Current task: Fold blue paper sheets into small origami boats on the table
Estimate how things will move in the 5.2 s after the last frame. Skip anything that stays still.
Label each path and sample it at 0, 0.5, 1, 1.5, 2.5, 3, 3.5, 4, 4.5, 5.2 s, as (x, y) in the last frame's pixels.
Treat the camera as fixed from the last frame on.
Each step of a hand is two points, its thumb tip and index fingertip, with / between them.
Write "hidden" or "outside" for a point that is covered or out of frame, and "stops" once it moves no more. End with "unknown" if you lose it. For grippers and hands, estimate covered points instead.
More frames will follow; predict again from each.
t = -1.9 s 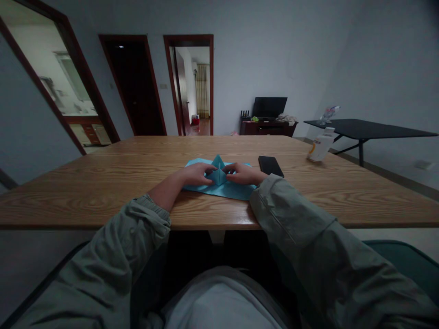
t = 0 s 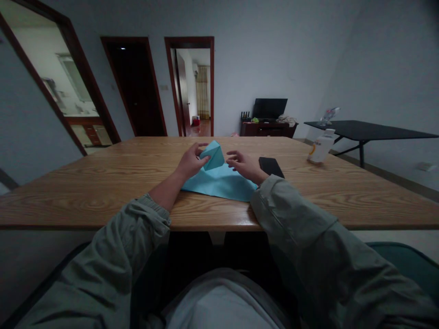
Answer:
light blue origami boat: (213, 156) (243, 163) (250, 164) (250, 164) (217, 157) (195, 170) (205, 163) (240, 161) (238, 160) (238, 156)
light blue creased paper sheet: (218, 183) (218, 183) (211, 186) (212, 183) (195, 176) (188, 180) (191, 174) (182, 171) (182, 170) (173, 169)
bright blue paper sheets: hidden hidden hidden hidden hidden hidden (237, 185) (220, 178) (219, 170) (208, 177)
left hand: (210, 158)/(208, 145) (233, 176)/(251, 167) (226, 170)/(233, 163) (210, 175)/(208, 168) (229, 182)/(227, 174) (230, 184)/(230, 174) (227, 184)/(227, 174) (208, 179)/(213, 173) (226, 187)/(226, 174) (205, 180)/(213, 175)

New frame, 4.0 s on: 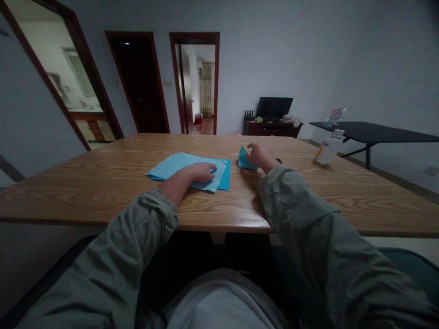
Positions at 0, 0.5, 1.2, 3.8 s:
light blue origami boat: (246, 159) (243, 158) (244, 154) (250, 146)
light blue creased paper sheet: (186, 168) (186, 167) (177, 165) (218, 161)
bright blue paper sheets: (224, 176) (224, 168) (213, 174) (169, 163)
left hand: (212, 177)/(216, 171) (231, 186)/(230, 172) (209, 178)/(217, 173) (207, 154)/(211, 153)
right hand: (247, 155)/(248, 148) (246, 164)/(250, 152) (243, 153)/(251, 138) (229, 167)/(218, 157)

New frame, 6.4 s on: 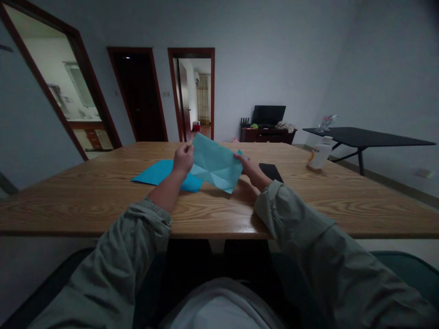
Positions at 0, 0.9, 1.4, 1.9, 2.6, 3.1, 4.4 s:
light blue creased paper sheet: (215, 164) (215, 177) (216, 178) stops
left hand: (193, 146)/(196, 150) (199, 175)/(198, 171) (203, 178)/(212, 170) (213, 184)/(217, 180) (213, 193)/(219, 181) (210, 185)/(214, 183) (201, 182)/(199, 179)
right hand: (238, 154)/(234, 158) (234, 174)/(237, 164) (235, 178)/(228, 169) (226, 183)/(220, 178) (222, 191)/(217, 181) (222, 188)/(218, 182) (226, 180)/(222, 175)

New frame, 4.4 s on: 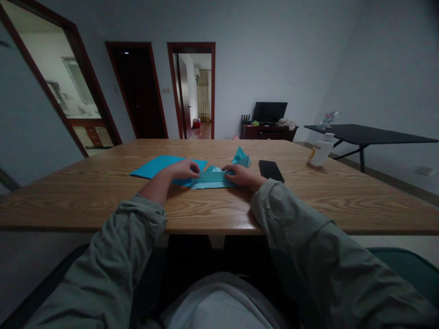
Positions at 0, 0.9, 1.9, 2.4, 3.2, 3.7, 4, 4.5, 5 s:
left hand: (200, 178)/(199, 175) (200, 178)/(209, 175) (199, 178)/(209, 175) (201, 178)/(211, 174) (212, 182)/(217, 174) (211, 182)/(216, 174) (210, 182)/(216, 174) (210, 182)/(215, 174) (204, 177)/(212, 171)
right hand: (225, 176)/(222, 171) (226, 177)/(221, 170) (231, 170)/(230, 156) (226, 181)/(220, 174) (233, 172)/(228, 167) (238, 174)/(236, 174) (239, 174)/(234, 173) (239, 174)/(239, 175) (238, 176)/(234, 175)

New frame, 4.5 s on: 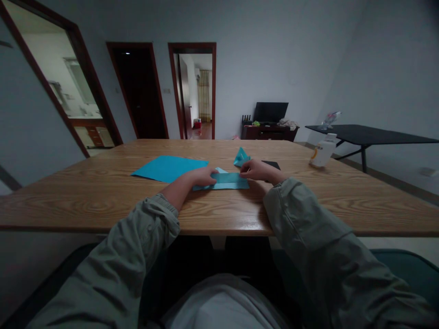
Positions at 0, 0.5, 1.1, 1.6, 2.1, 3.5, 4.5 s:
light blue creased paper sheet: (222, 180) (220, 181) (221, 180) (214, 180) (211, 180) (221, 159) (217, 159)
left hand: (213, 183)/(218, 175) (206, 178)/(215, 171) (202, 179)/(206, 173) (200, 177)/(203, 173) (203, 177)/(204, 176) (203, 153)/(198, 153) (213, 158)/(213, 156)
right hand: (242, 175)/(242, 176) (241, 177)/(237, 176) (238, 178)/(235, 174) (220, 184)/(217, 174) (219, 185)/(214, 179) (237, 158)/(236, 164) (237, 154)/(238, 147)

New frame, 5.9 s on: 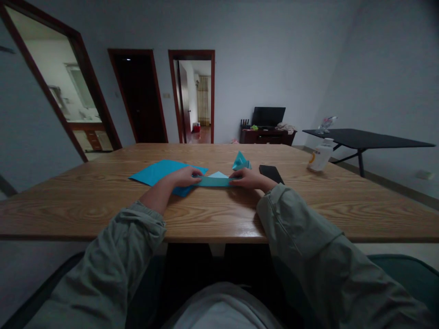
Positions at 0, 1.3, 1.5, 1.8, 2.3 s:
right hand: (231, 185)/(229, 183) (236, 175)/(238, 175) (236, 176)/(235, 174) (237, 179)/(233, 177) unknown

